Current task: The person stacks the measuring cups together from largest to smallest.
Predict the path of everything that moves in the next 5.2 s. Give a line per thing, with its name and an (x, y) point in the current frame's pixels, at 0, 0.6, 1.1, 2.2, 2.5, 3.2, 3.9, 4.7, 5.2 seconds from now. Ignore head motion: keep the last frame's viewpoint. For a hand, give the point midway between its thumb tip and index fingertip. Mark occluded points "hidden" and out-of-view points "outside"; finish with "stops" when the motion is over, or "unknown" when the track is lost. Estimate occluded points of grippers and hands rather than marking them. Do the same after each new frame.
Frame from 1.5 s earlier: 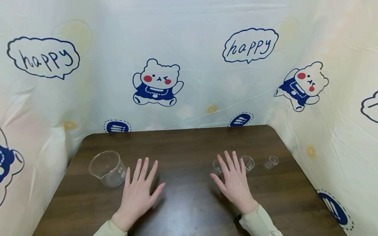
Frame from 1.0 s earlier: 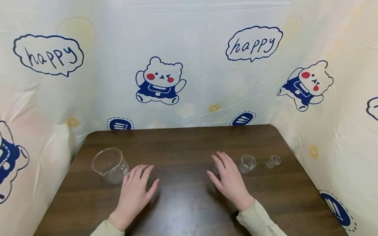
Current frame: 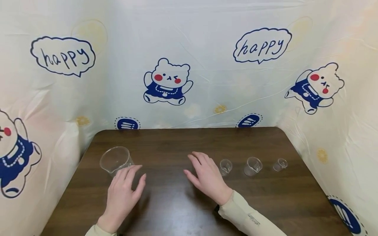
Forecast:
large clear glass beaker: (117, 163) (117, 163) (117, 163) (117, 163) (117, 163) (117, 163) (120, 165) (123, 165) (132, 163)
left hand: (136, 172) (107, 166) (87, 164) (92, 163) (94, 164) (98, 162) (103, 165) (108, 164) (117, 161)
right hand: (181, 164) (169, 163) (157, 162) (126, 165) (121, 166) (118, 165) (117, 165) (121, 163) (129, 161)

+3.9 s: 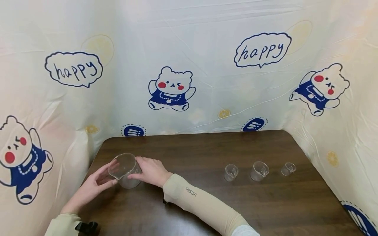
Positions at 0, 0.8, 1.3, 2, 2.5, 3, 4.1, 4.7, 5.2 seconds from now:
large clear glass beaker: (126, 170) (130, 170) (137, 168) (149, 169) (161, 170) (168, 172) (185, 174) (192, 175) (195, 175)
left hand: (110, 171) (115, 169) (124, 166) (137, 166) (148, 167) (158, 166) (179, 169) (187, 171) (190, 172)
right hand: (124, 170) (127, 168) (135, 166) (148, 166) (159, 167) (168, 168) (185, 170) (192, 171) (196, 172)

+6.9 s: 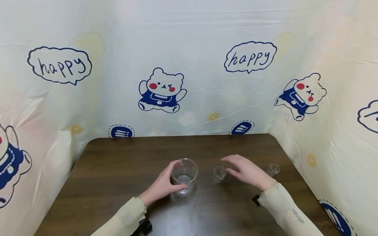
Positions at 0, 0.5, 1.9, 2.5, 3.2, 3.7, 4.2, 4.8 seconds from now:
medium clear glass beaker: (248, 172) (248, 172) (245, 172) (247, 173) (245, 170) (238, 169) (229, 169) (215, 165)
right hand: (218, 165) (238, 164) (241, 171) (243, 174) (240, 171) (234, 169) (223, 169) (209, 166)

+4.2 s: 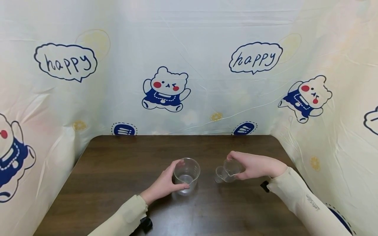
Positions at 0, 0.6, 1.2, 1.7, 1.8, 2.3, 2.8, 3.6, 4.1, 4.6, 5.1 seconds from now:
medium clear glass beaker: (232, 169) (218, 165) (206, 162) (195, 164) (193, 165) (187, 169) (187, 172) (186, 174) stops
right hand: (226, 170) (212, 166) (200, 162) (189, 164) (187, 165) (183, 170) (181, 172) (180, 174) stops

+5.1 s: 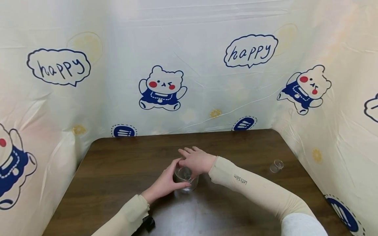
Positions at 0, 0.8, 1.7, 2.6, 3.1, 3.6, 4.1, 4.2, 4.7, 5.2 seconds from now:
right hand: (180, 174) (181, 173) (184, 166) (202, 158) (213, 163) (219, 168) (217, 169) (216, 169) (216, 171) (218, 172)

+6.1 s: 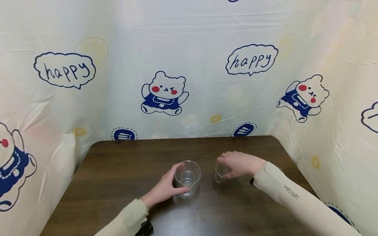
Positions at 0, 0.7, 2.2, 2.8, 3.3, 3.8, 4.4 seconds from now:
small clear glass beaker: (221, 173) (214, 169) (190, 166) (187, 170) (187, 173) (186, 176) (186, 177)
right hand: (217, 173) (210, 168) (185, 168) (182, 172) (181, 175) stops

